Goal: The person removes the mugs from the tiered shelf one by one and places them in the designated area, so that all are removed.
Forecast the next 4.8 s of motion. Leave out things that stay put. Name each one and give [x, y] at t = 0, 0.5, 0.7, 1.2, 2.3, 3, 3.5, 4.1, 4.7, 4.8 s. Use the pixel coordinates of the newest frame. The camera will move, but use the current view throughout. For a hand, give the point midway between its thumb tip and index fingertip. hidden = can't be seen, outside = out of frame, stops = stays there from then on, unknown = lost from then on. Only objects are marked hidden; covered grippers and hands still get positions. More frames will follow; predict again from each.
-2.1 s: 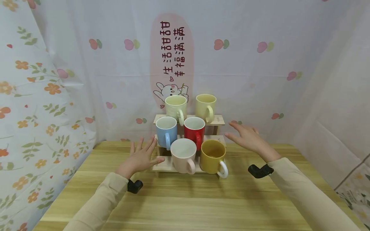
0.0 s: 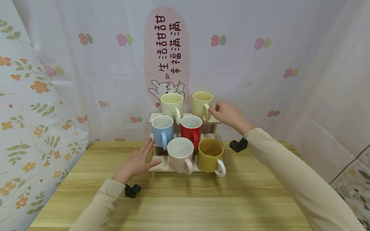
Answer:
smooth pale yellow mug: [202, 105] [202, 104] [201, 104] [201, 104] [214, 102] [230, 104] [232, 115] [229, 126] [227, 136] [226, 137]
right hand: [215, 112] [211, 110] [210, 109] [209, 109] [222, 104] [239, 107] [241, 118] [236, 129] [234, 138] [233, 140]

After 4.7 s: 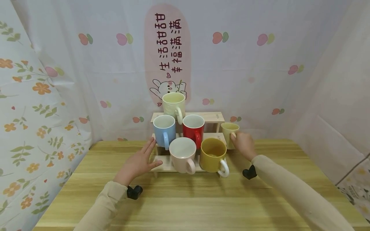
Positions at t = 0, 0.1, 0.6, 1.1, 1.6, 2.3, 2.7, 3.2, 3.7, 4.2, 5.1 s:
right hand: [237, 138] [236, 139] [232, 142] [230, 142] [228, 143] [235, 141] [236, 136] [235, 132] [231, 129] [224, 128] [211, 120]

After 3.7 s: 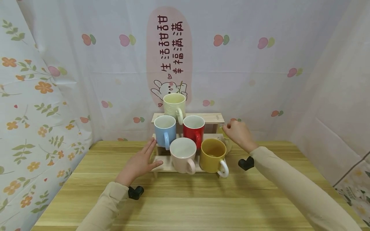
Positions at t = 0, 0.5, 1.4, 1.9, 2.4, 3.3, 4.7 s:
right hand: [230, 129] [224, 129] [211, 120] [203, 116] [194, 113] [184, 111] [180, 114]

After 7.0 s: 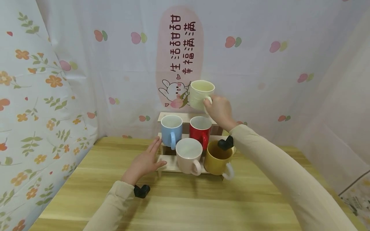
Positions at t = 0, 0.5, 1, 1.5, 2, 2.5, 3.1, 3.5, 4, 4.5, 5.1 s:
textured pale green mug: [201, 95] [211, 95] [222, 98] [232, 101] [243, 107] [251, 114] [255, 124] [254, 129] [251, 137] [250, 140] [249, 142]
right hand: [211, 103] [222, 104] [233, 107] [242, 109] [254, 116] [262, 124] [266, 135] [264, 140] [261, 145] [260, 147] [257, 150]

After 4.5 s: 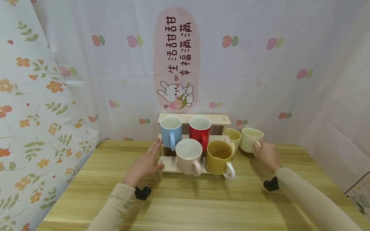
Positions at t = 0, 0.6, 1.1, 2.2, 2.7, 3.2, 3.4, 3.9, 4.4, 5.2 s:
right hand: [262, 147] [259, 150] [258, 151] [259, 149] [266, 145] [269, 142] [266, 144] [255, 141] [247, 139] [238, 136]

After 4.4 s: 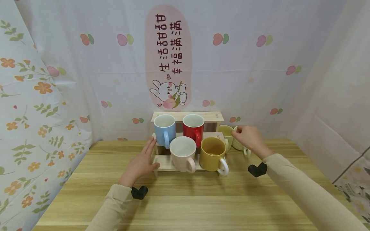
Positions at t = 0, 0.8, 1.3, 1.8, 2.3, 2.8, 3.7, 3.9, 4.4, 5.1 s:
right hand: [239, 136] [230, 133] [223, 134] [214, 136] [204, 137] [198, 139] [200, 139] [200, 138] [200, 137] [204, 134]

